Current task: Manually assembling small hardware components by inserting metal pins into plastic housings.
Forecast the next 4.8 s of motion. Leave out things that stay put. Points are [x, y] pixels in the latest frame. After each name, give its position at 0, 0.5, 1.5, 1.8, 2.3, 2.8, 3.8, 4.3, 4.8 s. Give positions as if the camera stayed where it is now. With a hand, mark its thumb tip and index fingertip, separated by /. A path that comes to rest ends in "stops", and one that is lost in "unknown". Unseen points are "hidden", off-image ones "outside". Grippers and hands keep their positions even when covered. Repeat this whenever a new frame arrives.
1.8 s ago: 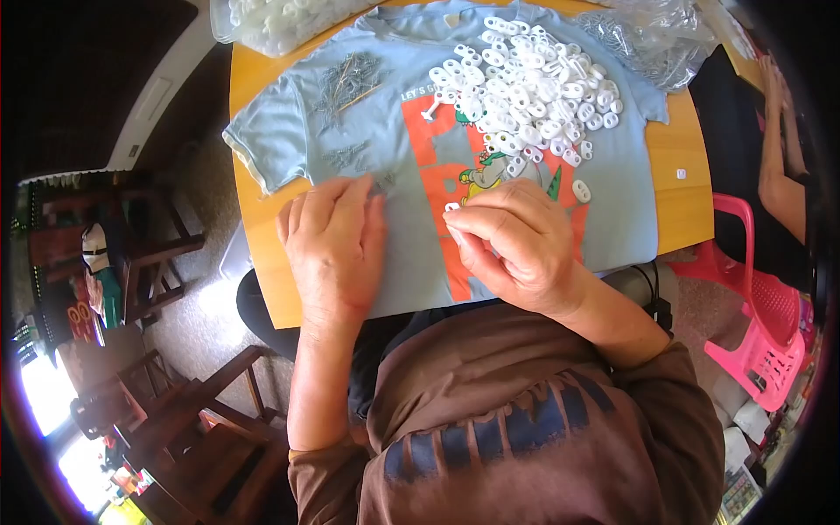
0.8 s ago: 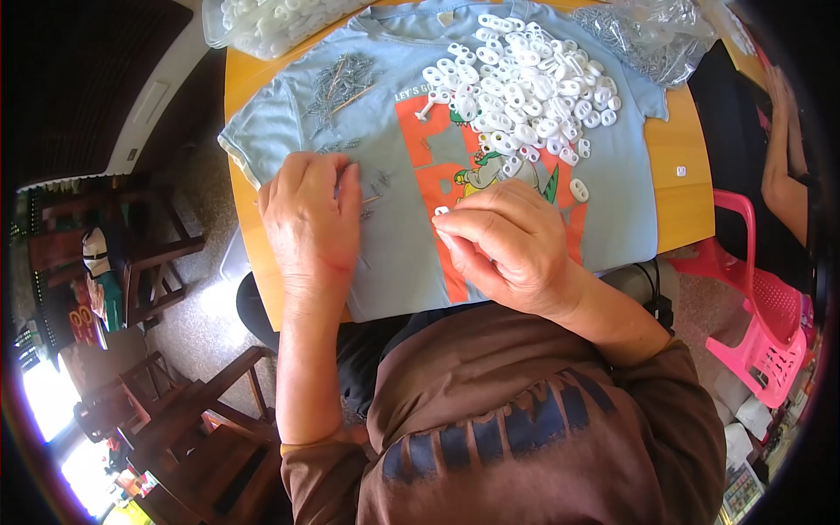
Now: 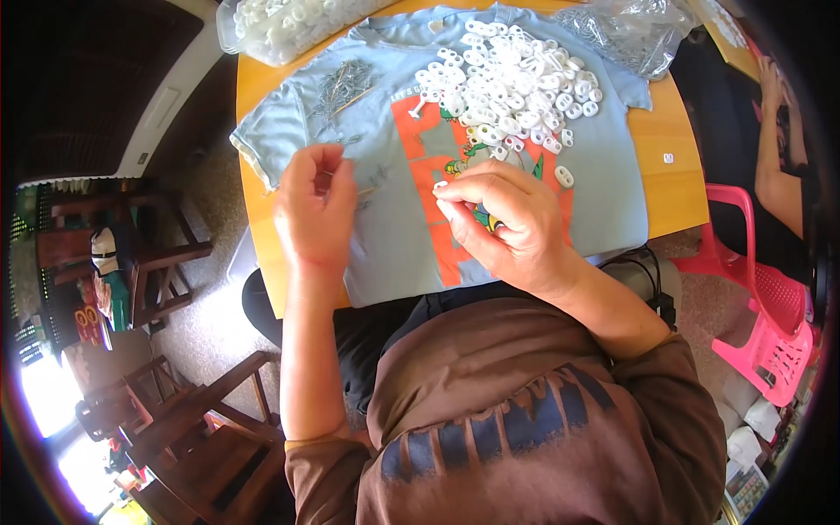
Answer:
white oval plastic housing: [440, 188] [412, 233] [414, 212] [423, 212] [440, 265] [446, 301] [458, 379] [455, 385] [462, 382]
small metal spring pin: hidden [401, 233] [401, 236] [414, 231] hidden hidden [447, 380] stops
left hand: [346, 167]/[341, 157] [388, 243]/[360, 209] [378, 226]/[382, 204] [369, 215]/[367, 197] [395, 243]/[392, 222] [430, 340]/[428, 341] [422, 388]/[431, 372] [435, 391]/[437, 374] [443, 395]/[441, 380]
right hand: [457, 202]/[451, 192] [442, 244]/[427, 227] [432, 227]/[427, 222] [441, 227]/[433, 219] [463, 269]/[453, 264] [467, 349]/[464, 344] [476, 385]/[464, 373] [475, 380]/[466, 385] [478, 386]/[468, 377]

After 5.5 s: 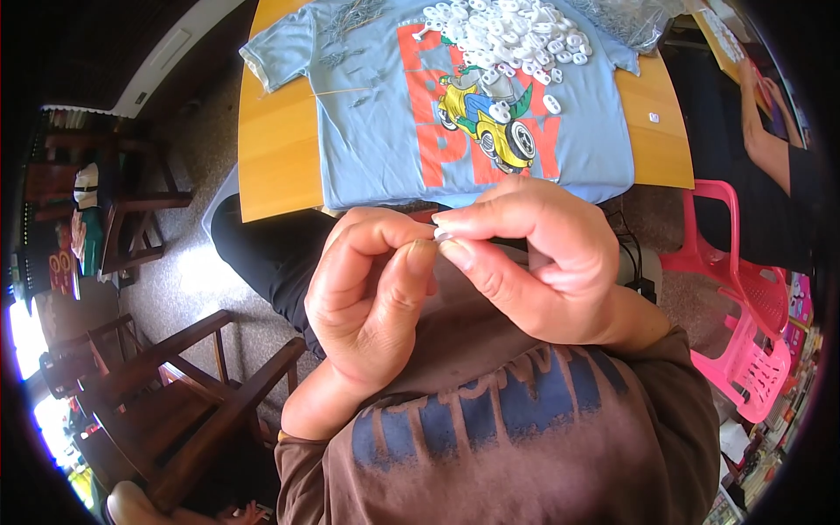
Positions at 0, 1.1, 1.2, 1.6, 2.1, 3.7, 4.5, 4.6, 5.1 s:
white oval plastic housing: [441, 234] [434, 216] [430, 216] [417, 233] [424, 241] [430, 235] [435, 232] [439, 238] [448, 251]
small metal spring pin: [434, 240] [426, 208] [423, 206] [417, 217] [431, 235] hidden hidden hidden [468, 244]
left hand: [423, 251]/[421, 241] [442, 242]/[413, 205] [439, 240]/[418, 218] [415, 245]/[402, 237] [423, 257]/[411, 246] [422, 249]/[413, 231] [430, 252]/[424, 228] [438, 257]/[432, 239] [434, 263]/[430, 248]
right hand: [465, 246]/[453, 222] [470, 215]/[458, 204] [466, 216]/[455, 205] [473, 215]/[436, 195] [454, 236]/[434, 228] [457, 231]/[448, 222] [460, 238]/[460, 223] [459, 237]/[464, 223] [458, 268]/[460, 241]

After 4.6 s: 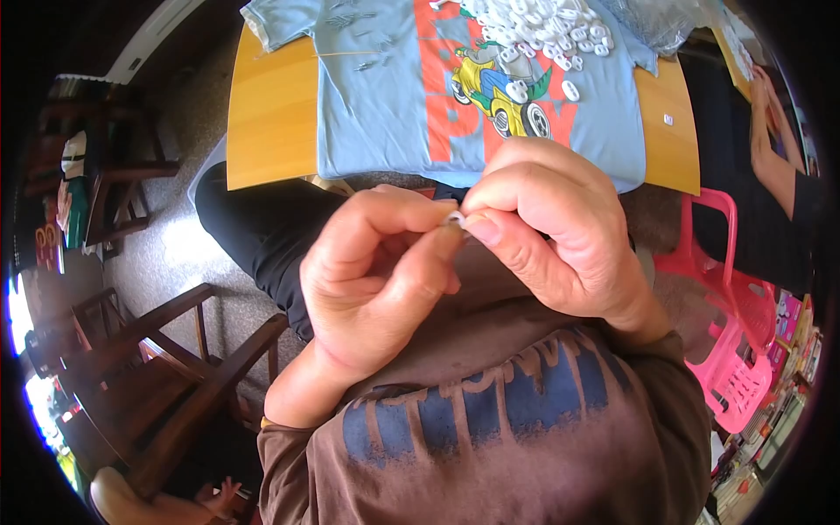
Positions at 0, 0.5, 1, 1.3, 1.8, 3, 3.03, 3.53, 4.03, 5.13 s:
white oval plastic housing: [455, 219] [465, 235] [464, 235] [457, 234] [407, 214] [405, 198] [404, 199] [413, 204] [407, 201] [448, 215]
small metal spring pin: hidden [489, 230] [486, 230] hidden hidden [415, 190] [414, 190] [423, 194] [418, 189] [462, 202]
white oval plastic housing: [570, 91] [570, 91] [570, 91] [570, 91] [570, 91] [570, 91] [570, 91] [583, 93] [589, 112] [603, 200]
left hand: [450, 241]/[447, 220] [448, 247]/[445, 230] [448, 246]/[443, 233] [454, 255]/[451, 238] [404, 227]/[403, 218] [395, 203]/[398, 201] [394, 202]/[397, 200] [403, 204]/[402, 202] [396, 204]/[397, 198] [439, 226]/[437, 189]
right hand: [479, 221]/[486, 206] [477, 255]/[483, 226] [483, 255]/[491, 218] [472, 236]/[484, 229] [430, 216]/[432, 216] [463, 182]/[475, 152] [478, 170]/[494, 138] [568, 99]/[574, 91] [568, 114]/[569, 106] [516, 179]/[500, 161]

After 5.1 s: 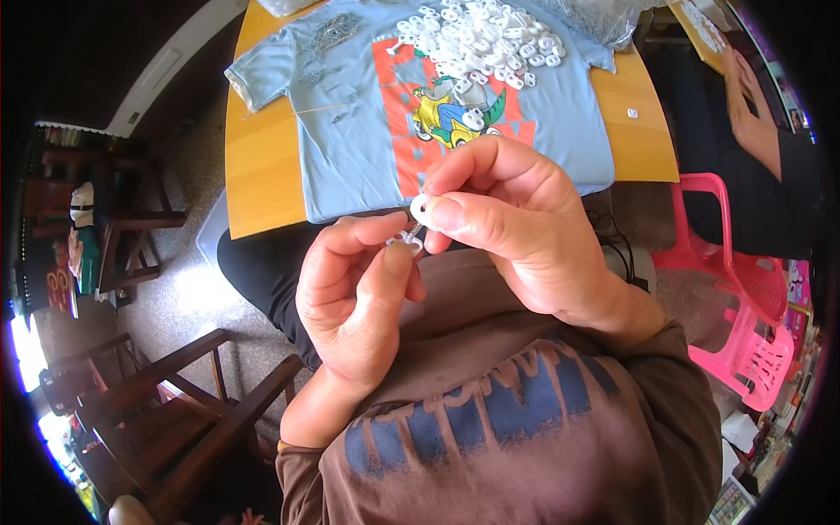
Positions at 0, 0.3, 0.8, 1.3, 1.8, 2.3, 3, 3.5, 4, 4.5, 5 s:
white oval plastic housing: [404, 243] [405, 248] [407, 251] [410, 249] [416, 253] [419, 257] [427, 260] [432, 267] [441, 278] [446, 284] [454, 284]
white oval plastic housing: [425, 209] [423, 213] [420, 224] [416, 229] [424, 231] [427, 241] [429, 240] [430, 252] [439, 266] [444, 271] [452, 274]
left hand: [399, 253]/[391, 222] [399, 257]/[392, 227] [398, 260]/[390, 231] [409, 263]/[387, 219] [408, 274]/[396, 210] [417, 276]/[395, 214] [413, 285]/[392, 210] [422, 290]/[401, 233] [433, 308]/[413, 254] [436, 309]/[414, 257] [444, 305]/[423, 269]
right hand: [445, 203]/[434, 189] [448, 211]/[437, 194] [442, 230]/[439, 208] [440, 239]/[424, 214] [454, 245]/[427, 213] [453, 252]/[425, 225] [447, 281]/[415, 221] [444, 291]/[410, 235] [451, 302]/[428, 250] [454, 311]/[432, 250] [466, 308]/[434, 254]

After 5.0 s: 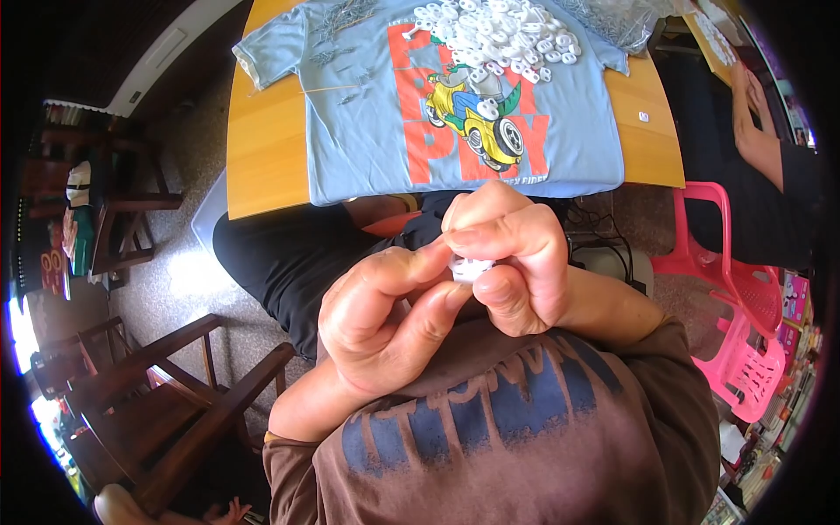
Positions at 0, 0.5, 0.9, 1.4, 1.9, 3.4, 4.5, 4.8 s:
white oval plastic housing: [470, 273] [478, 275] [460, 223] hidden hidden hidden hidden hidden
white oval plastic housing: [545, 75] [545, 75] [545, 75] [545, 75] [545, 75] [545, 75] [580, 60] [570, 63]
left hand: [455, 295]/[437, 257] [463, 297]/[447, 263] [424, 221]/[432, 210] [211, 255]/[211, 247] [324, 306]/[329, 301] [214, 268]/[213, 263] [252, 223]/[251, 219] [254, 218]/[261, 217]
right hand: [483, 299]/[454, 240] [482, 303]/[470, 253] [449, 240]/[438, 205] [495, 204]/[490, 195] [487, 175]/[484, 144] [618, 111]/[619, 108] [546, 76]/[551, 67] [548, 76]/[553, 69]

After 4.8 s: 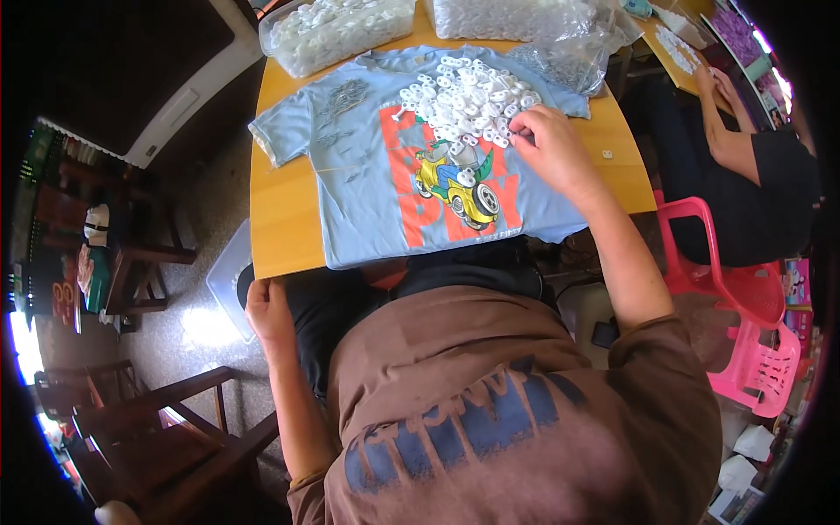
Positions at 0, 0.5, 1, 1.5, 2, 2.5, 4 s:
white oval plastic housing: [514, 138] [522, 133] [529, 144] [527, 145] [520, 132] [388, 190] [344, 235]
left hand: [274, 276]/[279, 275] [298, 276]/[303, 262] [321, 243]/[334, 231] [324, 250]/[334, 240] [308, 266]/[325, 270] [365, 237]/[366, 212] [342, 239]/[346, 233]
right hand: [518, 137]/[521, 130] [520, 135]/[524, 130] [527, 146]/[529, 139] [529, 149]/[532, 143] [530, 139]/[527, 129] [414, 182]/[409, 172] [373, 168]/[378, 165]

